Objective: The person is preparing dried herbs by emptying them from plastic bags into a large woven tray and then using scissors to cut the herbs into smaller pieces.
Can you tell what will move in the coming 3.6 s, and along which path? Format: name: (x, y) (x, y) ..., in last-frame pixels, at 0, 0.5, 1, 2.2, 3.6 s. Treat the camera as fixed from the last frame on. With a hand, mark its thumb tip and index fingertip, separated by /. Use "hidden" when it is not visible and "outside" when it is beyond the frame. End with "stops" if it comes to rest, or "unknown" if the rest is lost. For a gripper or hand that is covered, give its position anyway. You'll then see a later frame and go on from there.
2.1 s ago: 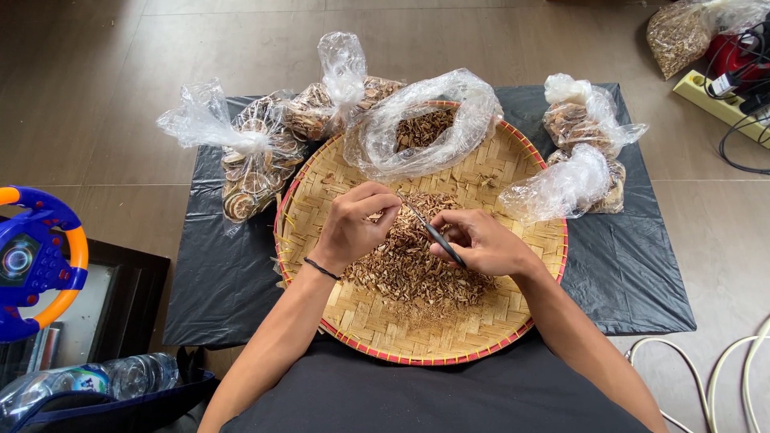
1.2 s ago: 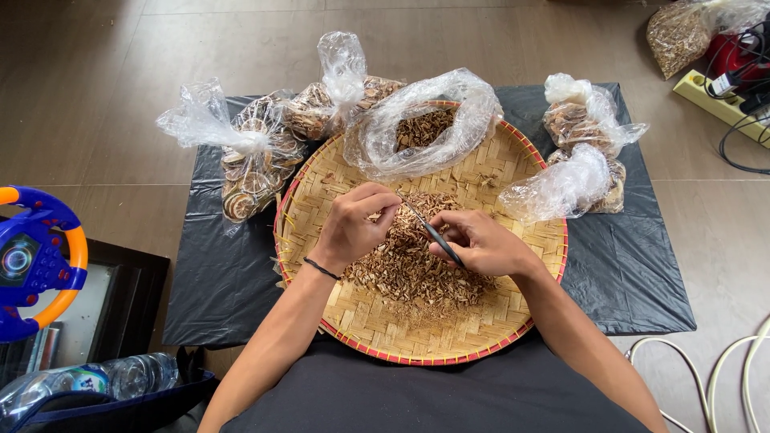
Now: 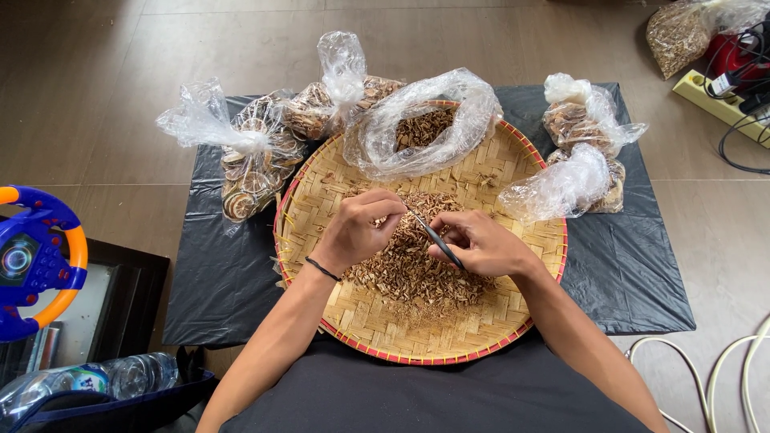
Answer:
left hand: (400, 210)/(408, 216) (399, 210)/(403, 215) (400, 209)/(404, 214) (401, 210)/(401, 215) (386, 200)/(386, 205)

